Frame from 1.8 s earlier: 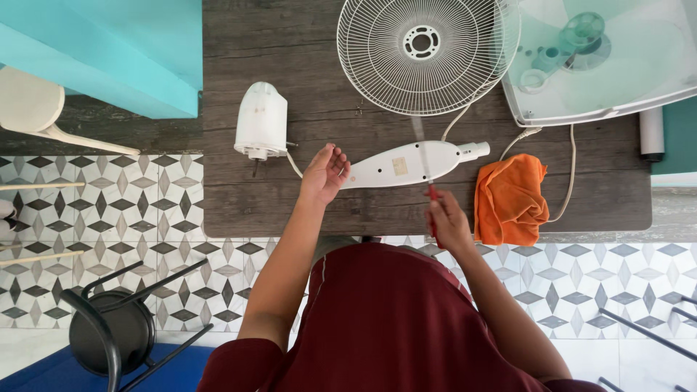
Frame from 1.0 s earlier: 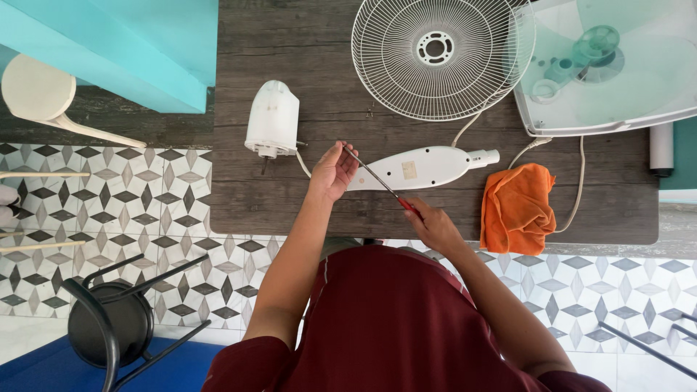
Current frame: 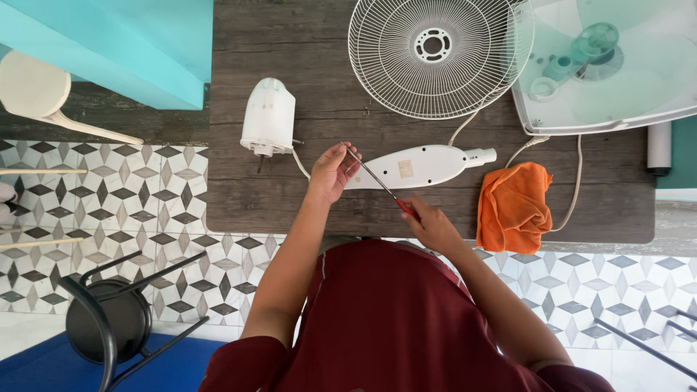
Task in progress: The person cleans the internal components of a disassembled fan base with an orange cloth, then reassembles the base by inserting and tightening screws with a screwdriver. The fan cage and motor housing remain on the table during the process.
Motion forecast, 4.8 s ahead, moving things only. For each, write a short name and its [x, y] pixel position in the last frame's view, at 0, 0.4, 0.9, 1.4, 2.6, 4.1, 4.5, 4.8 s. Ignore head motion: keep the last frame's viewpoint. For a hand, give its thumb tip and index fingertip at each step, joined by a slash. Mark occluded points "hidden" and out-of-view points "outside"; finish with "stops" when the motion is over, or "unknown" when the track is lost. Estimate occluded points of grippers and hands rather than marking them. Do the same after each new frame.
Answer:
red screwdriver with yellow cap: [396, 199] [421, 195] [409, 125] [352, 121] [366, 155] [346, 166] [349, 166] [354, 160]
small metal screw: [346, 147] [344, 165] [351, 173] [352, 176] [342, 176] hidden hidden hidden
left hand: [343, 147]/[347, 147] [338, 164]/[342, 165] [352, 179]/[351, 174] [352, 180]/[350, 176] [352, 181]/[348, 163] [351, 175]/[344, 170] [351, 177]/[347, 172] [357, 178]/[344, 172]
right hand: [403, 214]/[402, 199] [435, 184]/[409, 190] [395, 141]/[389, 134] [348, 139]/[345, 129] [358, 166]/[356, 159] [335, 183]/[342, 143] [342, 172]/[345, 153] [345, 161]/[345, 142]

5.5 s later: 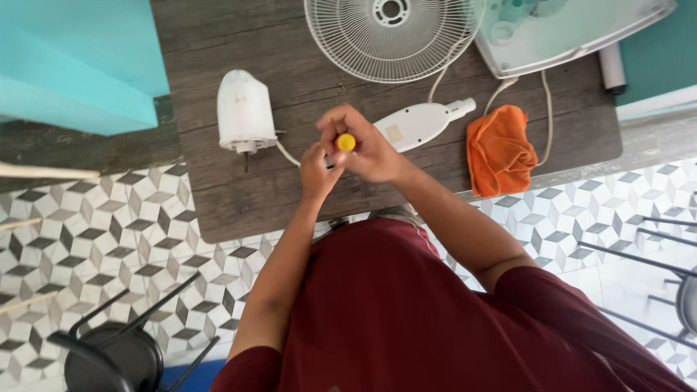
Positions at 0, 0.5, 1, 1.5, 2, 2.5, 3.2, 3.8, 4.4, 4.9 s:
red screwdriver with yellow cap: [344, 144] [351, 150] [344, 150] [344, 148] [343, 152] [346, 158] [346, 149] [348, 149] [346, 152] [331, 160]
left hand: [342, 159]/[332, 148] [345, 165]/[333, 148] [346, 159]/[335, 156] [349, 165]/[336, 152] [350, 168]/[336, 146] [346, 164]/[337, 147] [346, 168]/[334, 153] [343, 170]/[329, 146] [226, 371]/[198, 348] [228, 377]/[194, 366]
right hand: [334, 150]/[324, 126] [335, 165]/[346, 143] [343, 162]/[340, 143] [352, 154]/[333, 139] [347, 158]/[326, 138] [329, 173]/[337, 149] [346, 156]/[332, 140] [350, 152]/[327, 144] [330, 167]/[338, 142] [331, 170]/[320, 159]

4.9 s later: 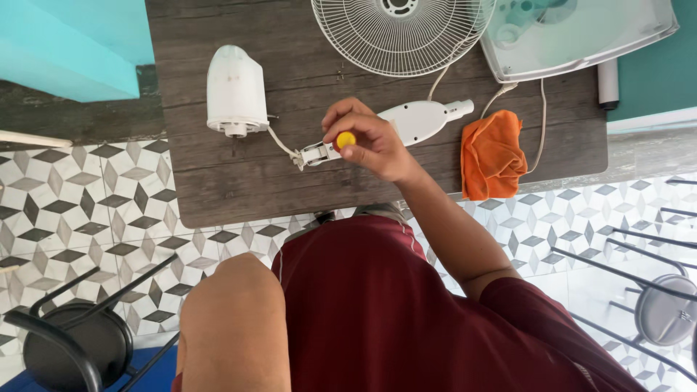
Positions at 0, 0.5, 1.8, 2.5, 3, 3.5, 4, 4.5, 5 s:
red screwdriver with yellow cap: [344, 142] [359, 123] [368, 137] [353, 150] [420, 142] [452, 138] [435, 152] [443, 154] [459, 156]
small metal screw: [341, 73] [341, 73] [341, 73] [341, 73] [341, 73] [341, 73] [343, 70] [347, 93] [357, 125]
left hand: [252, 368]/[228, 359] [283, 282]/[270, 269] [342, 148]/[332, 147] [341, 150]/[332, 138] [338, 152]/[331, 128] [346, 80]/[343, 65] [340, 85]/[341, 82] [337, 101]/[338, 93] [342, 127]/[345, 124]
right hand: [344, 151]/[332, 139] [347, 140]/[348, 117] [373, 145]/[362, 120] [344, 168]/[343, 144] [416, 167]/[424, 128] [465, 136]/[473, 131] [432, 153]/[445, 149] [441, 162]/[443, 158] [540, 193]/[509, 193]

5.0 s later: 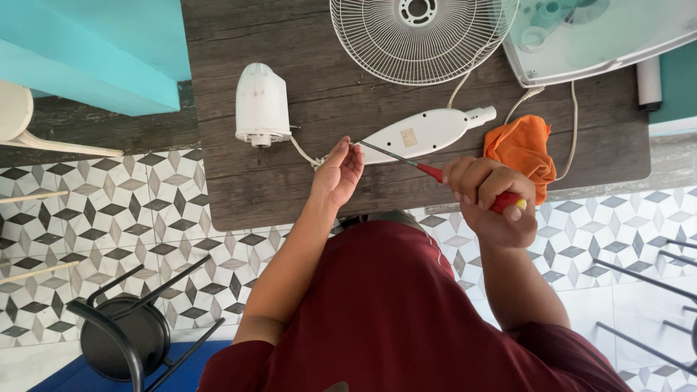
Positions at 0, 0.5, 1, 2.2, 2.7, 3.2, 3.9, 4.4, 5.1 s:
red screwdriver with yellow cap: [436, 173] [450, 173] [480, 167] [470, 137] [422, 136] [411, 132] [396, 132] [403, 125] [408, 151]
small metal screw: [354, 143] [362, 142] [374, 147] [385, 154] [383, 148] [382, 149] hidden hidden hidden
left hand: [345, 143]/[348, 140] [355, 144]/[358, 141] [361, 138]/[362, 129] [385, 157]/[384, 146] [385, 150]/[381, 145] [385, 154]/[380, 145] [388, 152]/[381, 137] [383, 148]/[378, 142] [383, 153]/[377, 134]
right hand: [515, 209]/[489, 208] [534, 208]/[504, 209] [581, 180]/[545, 187] [541, 116]/[502, 126] [432, 129]/[412, 135] [417, 126]/[401, 134] [387, 132]/[374, 135] [412, 112]/[388, 101] [387, 158]/[396, 144]

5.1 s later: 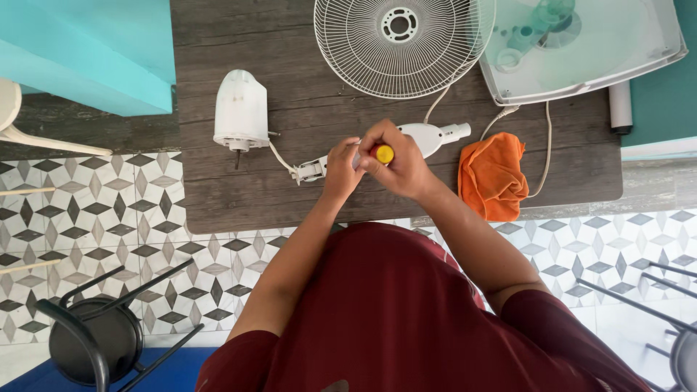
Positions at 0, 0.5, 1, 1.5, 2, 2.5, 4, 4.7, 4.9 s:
right hand: [359, 161]/[369, 148] [382, 145]/[375, 137] [365, 162]/[351, 147] [369, 158]/[351, 147] [376, 156]/[355, 139] [358, 174]/[373, 149] [354, 170]/[374, 149] [363, 165]/[353, 162] [359, 172]/[353, 163]

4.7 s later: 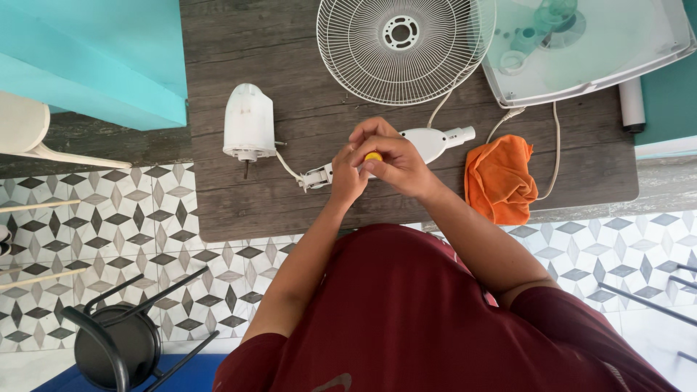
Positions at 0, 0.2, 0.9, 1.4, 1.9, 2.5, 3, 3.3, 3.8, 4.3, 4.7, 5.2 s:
red screwdriver with yellow cap: [372, 159] [372, 162] [366, 164] [380, 153] [379, 158] [362, 165] [363, 153] [365, 156] [362, 162] [354, 172] [355, 176] [365, 172]
left hand: [372, 160]/[369, 151] [371, 162]/[369, 153] [374, 160]/[367, 152] [369, 161]/[362, 148] [370, 163]/[364, 148] [367, 167]/[357, 155] [367, 162]/[356, 146] [372, 165]/[361, 155] stops
right hand: [366, 167]/[356, 165] [362, 175]/[357, 166] [354, 174]/[354, 164] [375, 158]/[358, 163] [374, 164]/[364, 173] [367, 162]/[359, 175] [366, 155]/[351, 152] [356, 170]/[365, 148] [367, 165]/[344, 153] [349, 179]/[338, 178] [348, 195]/[342, 178] [346, 187]/[357, 168]

